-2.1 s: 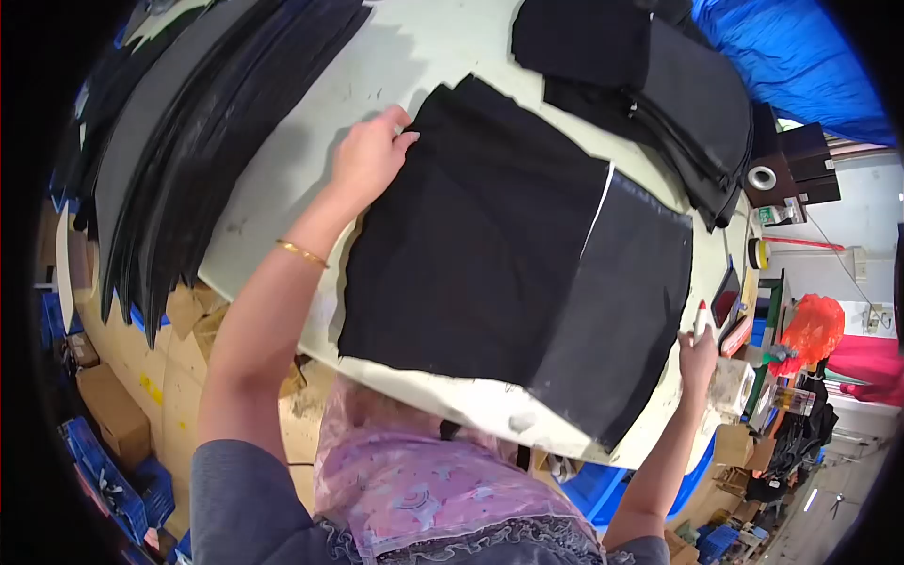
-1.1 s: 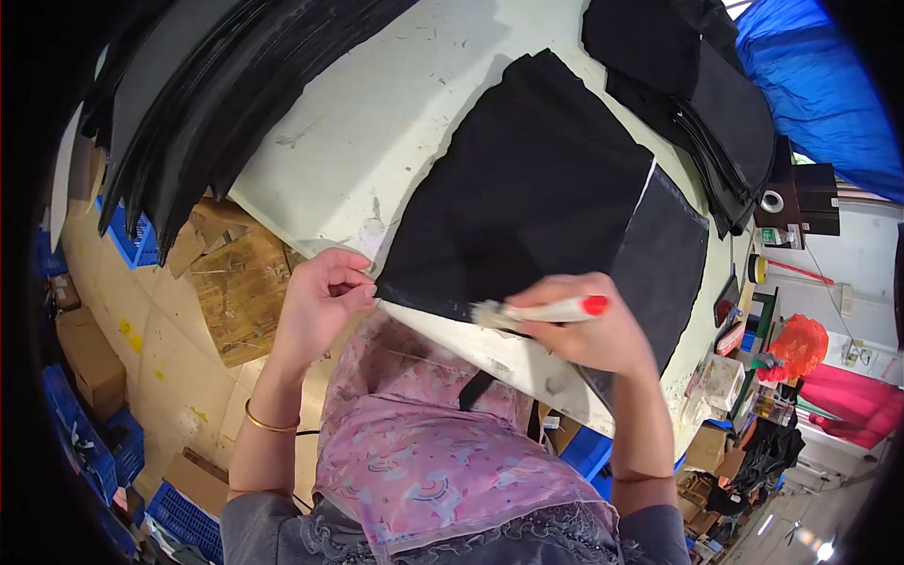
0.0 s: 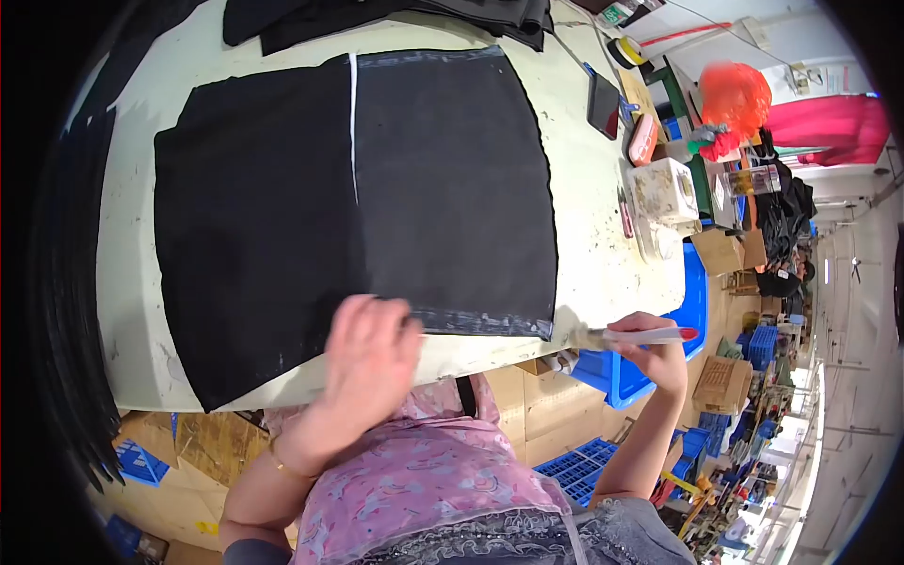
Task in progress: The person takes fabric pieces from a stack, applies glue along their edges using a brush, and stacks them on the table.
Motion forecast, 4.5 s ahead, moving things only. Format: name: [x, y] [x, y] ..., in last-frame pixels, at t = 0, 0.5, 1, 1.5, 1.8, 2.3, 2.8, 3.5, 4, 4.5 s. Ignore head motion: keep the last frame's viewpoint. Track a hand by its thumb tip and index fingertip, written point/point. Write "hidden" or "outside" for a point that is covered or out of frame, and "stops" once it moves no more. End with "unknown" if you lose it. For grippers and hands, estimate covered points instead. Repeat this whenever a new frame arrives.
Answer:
white glue brush with red tip: [636, 336] [643, 342] [593, 356] [599, 233] [578, 81] [70, 341] outside [624, 320] [569, 176] [716, 260]
black and grey fabric piece: [353, 212] [355, 207] [354, 204] [346, 187] [240, 181] hidden hidden hidden hidden hidden
black and grey fabric piece with white seam: outside outside outside outside outside outside outside [387, 184] [370, 252] [383, 218]
left hand: [408, 345]/[411, 329] [516, 335]/[530, 337] [519, 338]/[527, 341] [196, 242]/[187, 258] unknown
right hand: [611, 347]/[609, 332] [624, 347]/[628, 327] [590, 361]/[592, 342] [585, 221]/[583, 223] [520, 101]/[525, 91] [67, 374]/[80, 381] outside [596, 337]/[599, 346] [548, 177]/[563, 184] [711, 249]/[706, 245]

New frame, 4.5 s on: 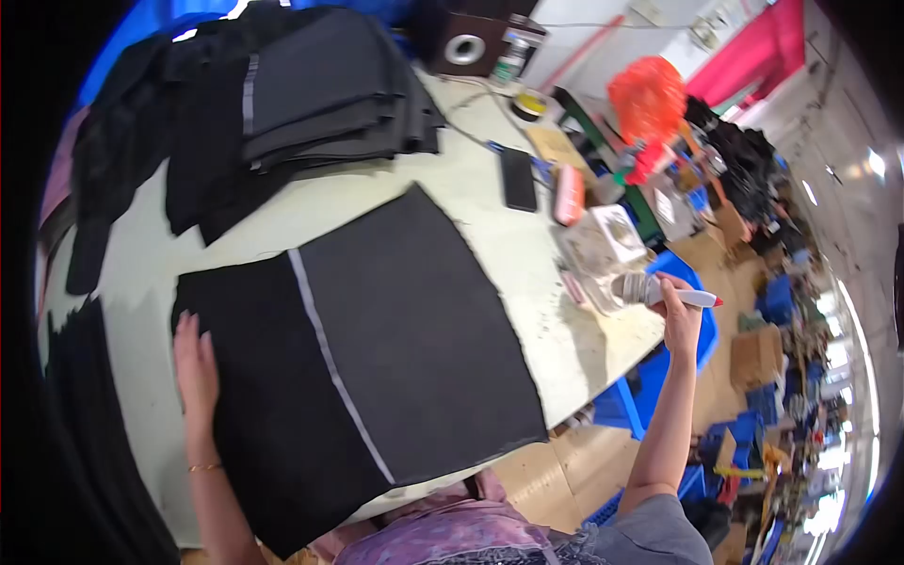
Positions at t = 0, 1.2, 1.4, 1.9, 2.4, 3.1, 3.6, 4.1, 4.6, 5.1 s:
white glue brush with red tip: [667, 294] [666, 314] [671, 298] [666, 302] [194, 225] [167, 235] [259, 221] [411, 167] [437, 151] [529, 301]
black and grey fabric piece with white seam: [346, 360] [346, 360] [346, 360] [351, 369] [353, 371] [353, 371] [353, 371] [353, 371] [353, 371] [305, 374]
right hand: [658, 286]/[653, 283] [656, 307]/[658, 306] [655, 301]/[658, 304] [655, 301]/[656, 304] [187, 242]/[190, 236] [163, 257]/[173, 249] [263, 232]/[265, 224] [410, 182]/[404, 175] [432, 167]/[429, 158] [511, 323]/[513, 297]

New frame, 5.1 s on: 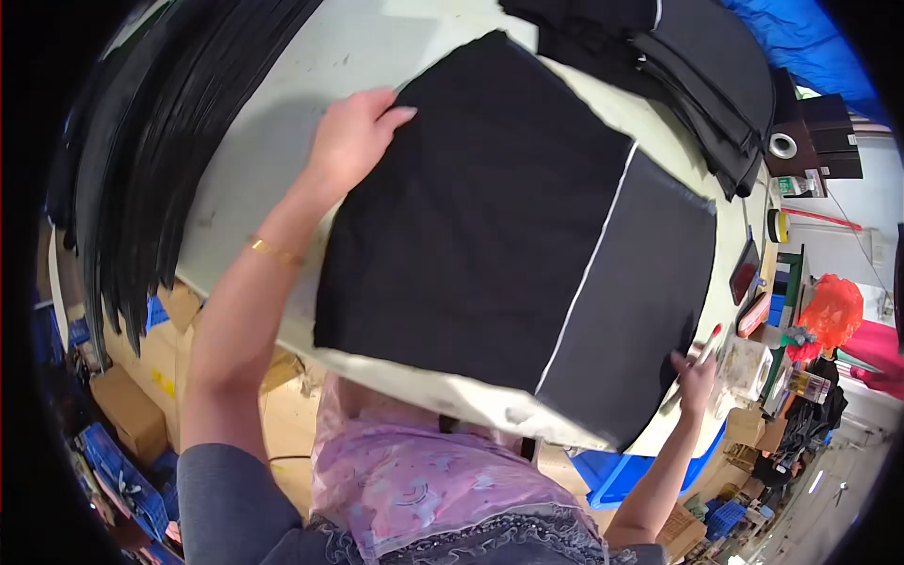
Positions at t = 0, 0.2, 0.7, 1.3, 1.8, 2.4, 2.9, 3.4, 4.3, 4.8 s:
white glue brush with red tip: [699, 362] [603, 392] [403, 383] [608, 395] [668, 452] [673, 441] hidden [690, 194] [613, 99] [609, 28]
black and grey fabric piece with white seam: [530, 247] [513, 254] [516, 233] [544, 248] [544, 248] [544, 248] [669, 200] [524, 251] [511, 257] [511, 257]
left hand: [402, 114]/[376, 129] [349, 265]/[324, 267] [311, 355]/[315, 348] [320, 363]/[319, 334] [507, 398]/[526, 381] [367, 267]/[364, 221] unknown
right hand: [676, 363]/[690, 347] [608, 384]/[618, 354] [377, 392]/[351, 361] [592, 408]/[585, 389] [653, 456]/[657, 442] [665, 449]/[669, 435] unknown

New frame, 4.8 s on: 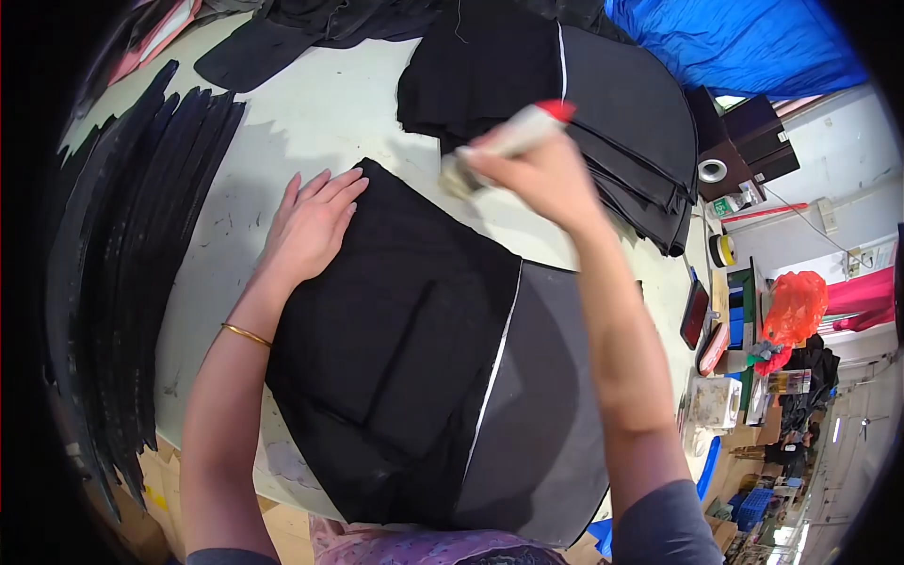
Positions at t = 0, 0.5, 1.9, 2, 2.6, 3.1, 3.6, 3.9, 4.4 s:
white glue brush with red tip: [504, 145] [595, 217] [690, 356] [678, 354] [686, 285] [649, 422] [633, 478] [316, 531] [455, 540]
black and grey fabric piece with white seam: [452, 374] [452, 374] [452, 374] [449, 377] [440, 368] [454, 377] [437, 372] [415, 379] [422, 392]
right hand: [482, 166]/[488, 163] [564, 251]/[562, 239] [679, 358]/[677, 372] [672, 357]/[673, 371] [676, 271]/[674, 272] [636, 417]/[641, 408] [646, 474]/[625, 458] [305, 538]/[285, 527] [445, 543]/[422, 535]

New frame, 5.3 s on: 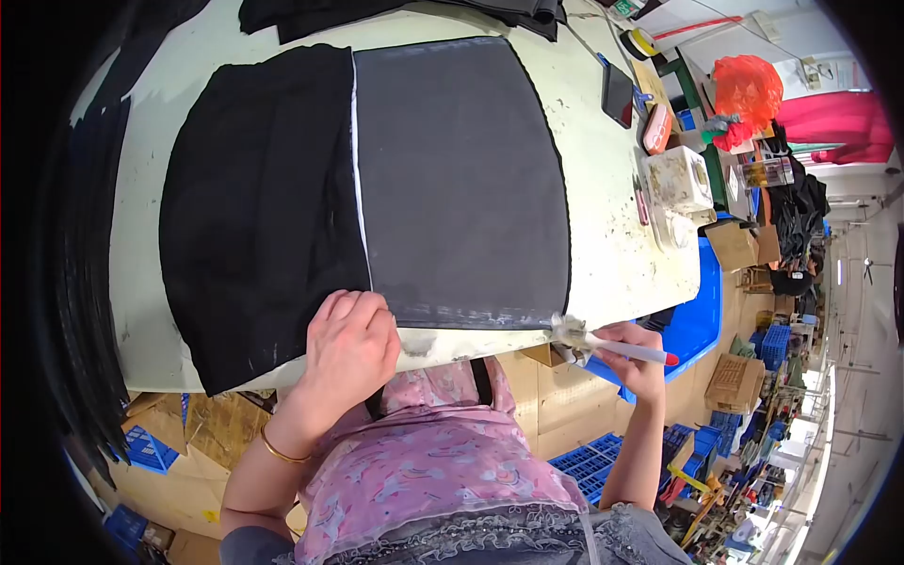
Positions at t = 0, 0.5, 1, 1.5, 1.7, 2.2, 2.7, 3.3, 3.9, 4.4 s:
white glue brush with red tip: [614, 346] [641, 249] [135, 100] [258, 111] outside outside [659, 294] [722, 230] [717, 262] [711, 260]
black and grey fabric piece with white seam: [360, 198] [342, 186] [57, 257] hidden hidden hidden hidden hidden hidden hidden
black and grey fabric piece with white seam: outside outside outside outside outside outside [396, 210] [396, 210] [385, 216] [395, 215]
left hand: [391, 326]/[389, 323] [167, 217]/[168, 244] unknown
right hand: [609, 355]/[613, 340] [612, 244]/[611, 242] [71, 171]/[100, 143] [222, 128]/[226, 137] outside outside [630, 291]/[628, 293] [704, 213]/[696, 215] [705, 259]/[708, 254] [707, 263]/[709, 256]

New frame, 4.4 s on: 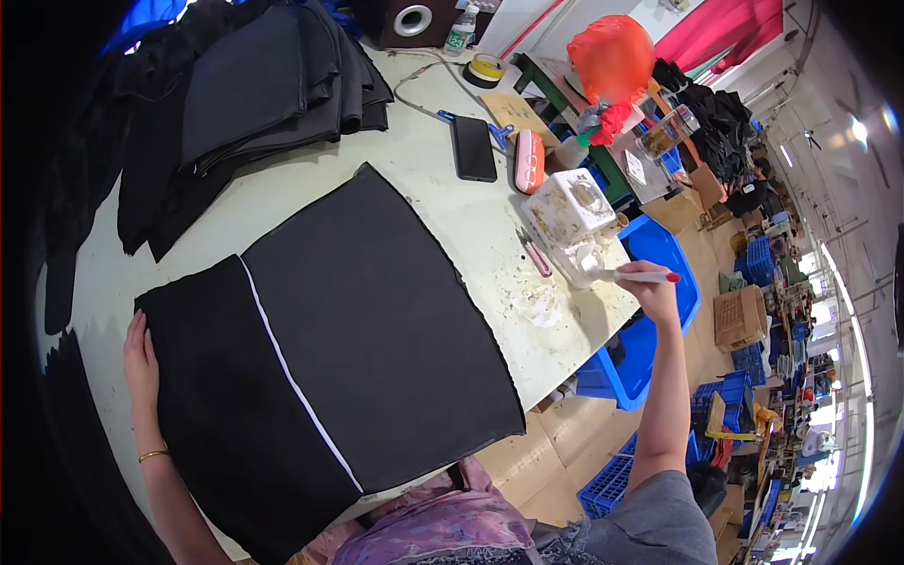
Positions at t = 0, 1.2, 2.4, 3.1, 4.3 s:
white glue brush with red tip: [633, 275] [121, 269] [372, 132] [479, 252] [292, 485]
black and grey fabric piece with white seam: [318, 364] [318, 364] [318, 364] [303, 359] [267, 367]
left hand: [143, 334]/[141, 316] [142, 341]/[131, 320] [145, 338]/[137, 313] [135, 375]/[139, 384] [249, 558]/[236, 545]
right hand: [629, 282]/[630, 272] [123, 288]/[127, 275] [373, 141]/[367, 135] [456, 270]/[466, 261] [307, 496]/[287, 494]

